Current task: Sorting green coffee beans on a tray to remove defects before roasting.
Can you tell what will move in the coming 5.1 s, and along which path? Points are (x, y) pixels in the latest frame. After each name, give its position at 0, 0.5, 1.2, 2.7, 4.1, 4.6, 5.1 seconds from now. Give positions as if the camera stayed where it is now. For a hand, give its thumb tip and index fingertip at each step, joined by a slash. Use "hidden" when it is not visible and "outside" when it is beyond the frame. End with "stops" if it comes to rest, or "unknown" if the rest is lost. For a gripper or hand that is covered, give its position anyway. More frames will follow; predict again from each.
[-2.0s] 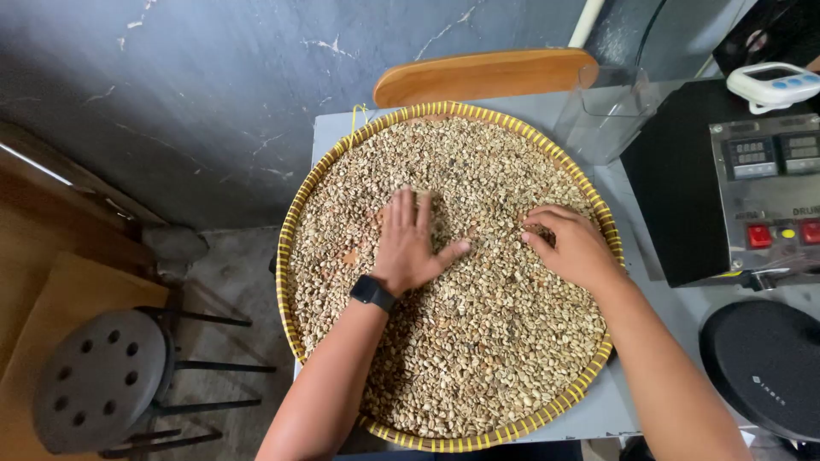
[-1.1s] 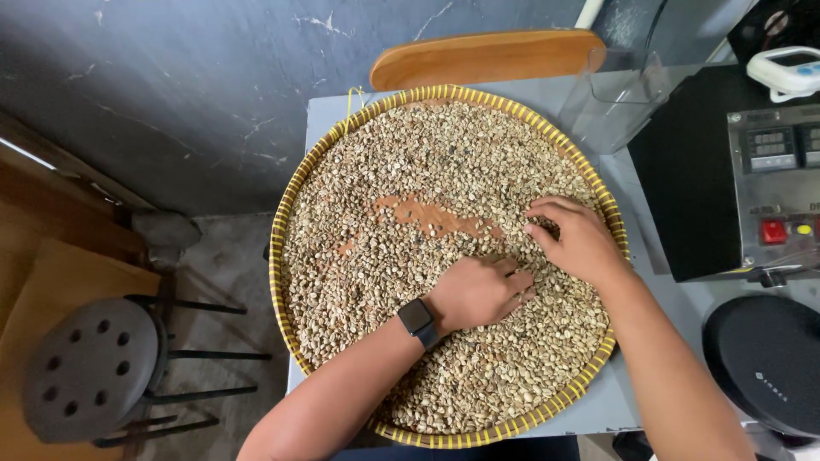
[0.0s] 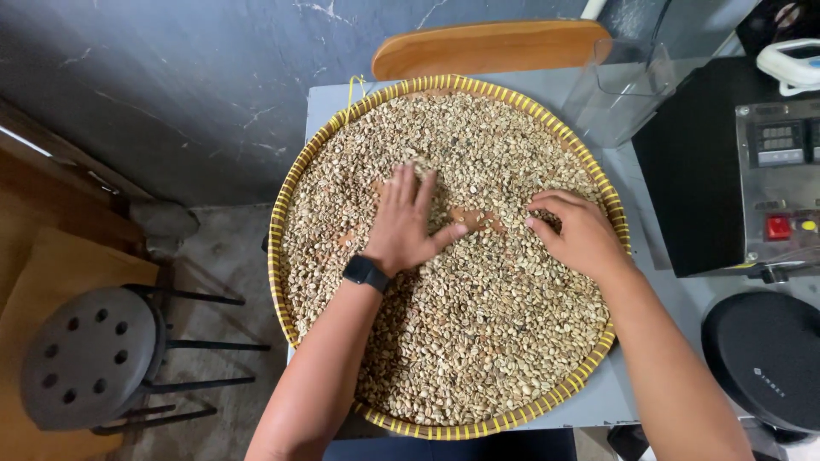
left hand: (475, 230)/(434, 172) (530, 325)/(534, 264) (486, 258)/(493, 255) (511, 302)/(522, 279) (539, 321)/(546, 286) (499, 260)/(500, 259) (410, 191)/(413, 186)

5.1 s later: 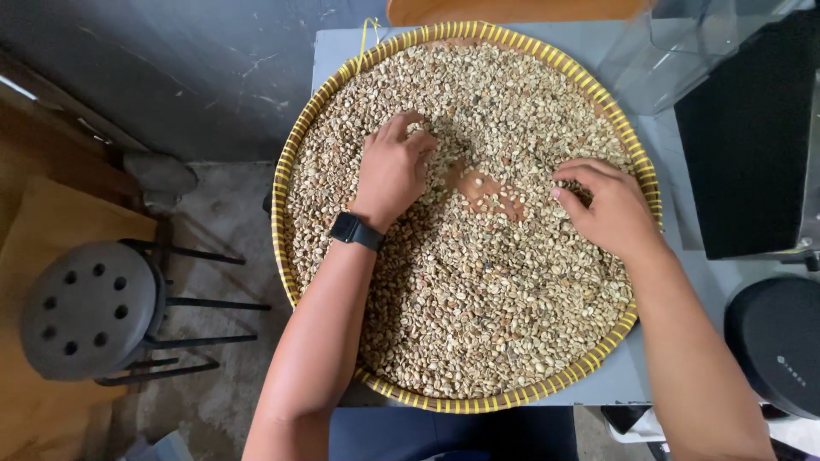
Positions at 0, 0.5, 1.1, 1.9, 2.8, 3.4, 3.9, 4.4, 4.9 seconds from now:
left hand: (426, 155)/(429, 149) (428, 155)/(429, 130) (436, 156)/(431, 126) (436, 157)/(432, 127) (441, 161)/(432, 129) stops
right hand: (560, 190)/(554, 179) (504, 222)/(491, 210) (501, 228)/(493, 225) (651, 55)/(647, 44) (511, 199)/(509, 205) (689, 38)/(678, 25) (647, 60)/(653, 59) (569, 143)/(560, 127) (520, 220)/(516, 222)

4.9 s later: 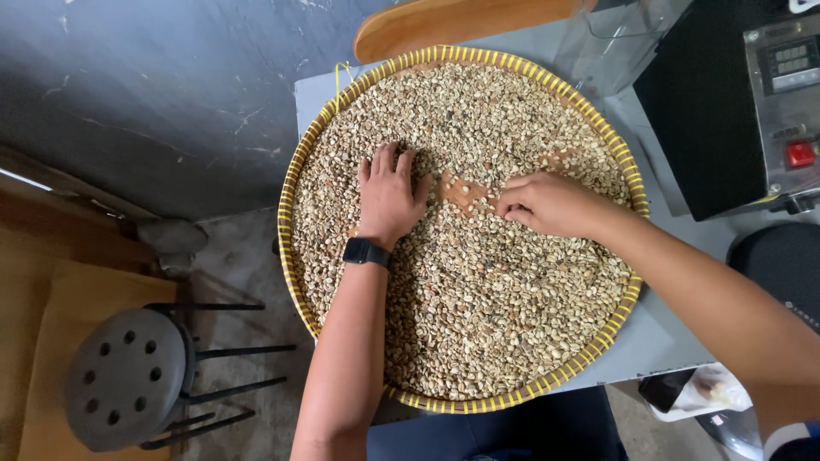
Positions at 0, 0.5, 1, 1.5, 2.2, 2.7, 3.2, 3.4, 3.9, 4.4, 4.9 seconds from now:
right hand: (510, 218)/(507, 220) (615, 20)/(612, 18) (493, 163)/(485, 159) (489, 177)/(484, 173) (510, 134)/(504, 133) (589, 34)/(591, 23) (536, 255)/(525, 252) (550, 268)/(534, 256) (489, 280)/(450, 254) (581, 108)/(564, 107) (558, 136)/(553, 134)

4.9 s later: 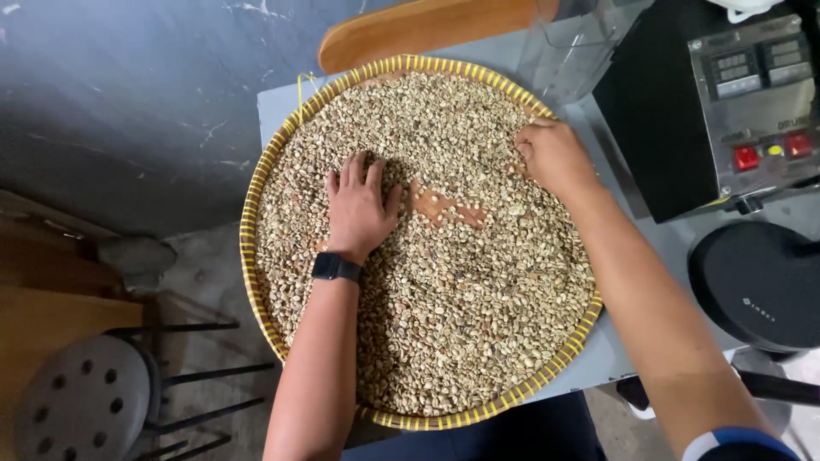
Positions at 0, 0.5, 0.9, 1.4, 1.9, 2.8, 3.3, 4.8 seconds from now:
right hand: (523, 146)/(518, 144) (500, 146)/(492, 139) (499, 143)/(498, 139) (577, 2)/(571, 2) (593, 15)/(587, 10) (576, 4)/outside (488, 171)/(480, 164) (460, 166)/(453, 166)

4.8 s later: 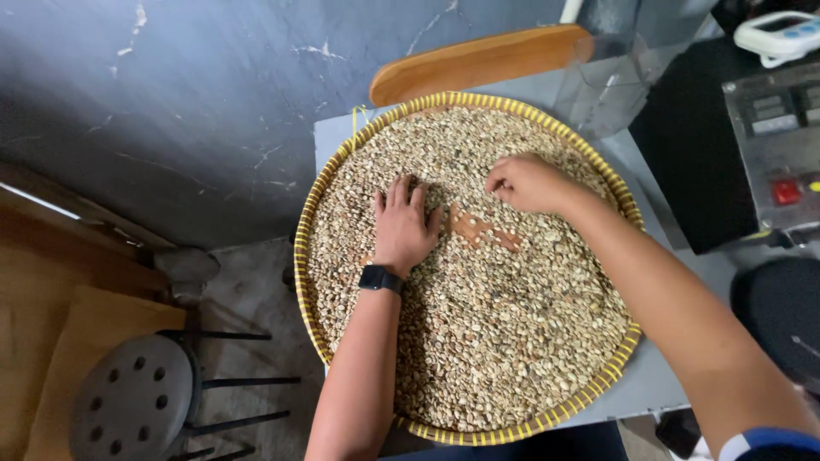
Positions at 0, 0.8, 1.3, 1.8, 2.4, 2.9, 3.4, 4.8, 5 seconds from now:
right hand: (499, 191)/(492, 191) (502, 207)/(497, 204) (506, 208)/(502, 204) (505, 205)/(501, 207) (613, 76)/(608, 75) (522, 156)/(513, 151) (518, 155)/(515, 151) (524, 189)/(516, 184) (522, 201)/(516, 197)

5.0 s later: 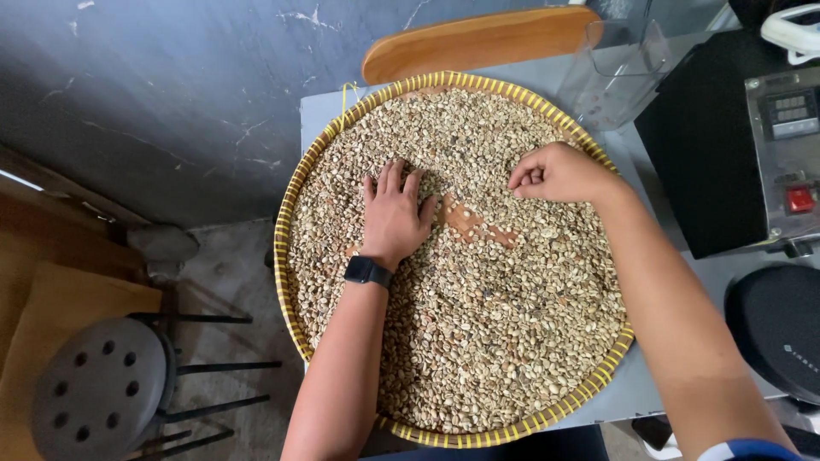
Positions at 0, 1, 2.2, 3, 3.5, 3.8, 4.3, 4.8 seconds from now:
left hand: (436, 197)/(421, 171) (439, 196)/(425, 169) (439, 196)/(424, 170) (438, 198)/(422, 172) (439, 196)/(424, 170) (439, 196)/(424, 171) (465, 207)/(437, 175) (577, 353)/(574, 263)
right hand: (519, 194)/(513, 189) (634, 67)/(634, 68) (632, 70)/(634, 72) (519, 175)/(514, 173) (616, 75)/(615, 69) (626, 74)/(621, 64) (526, 143)/(520, 131) (517, 148)/(511, 138)

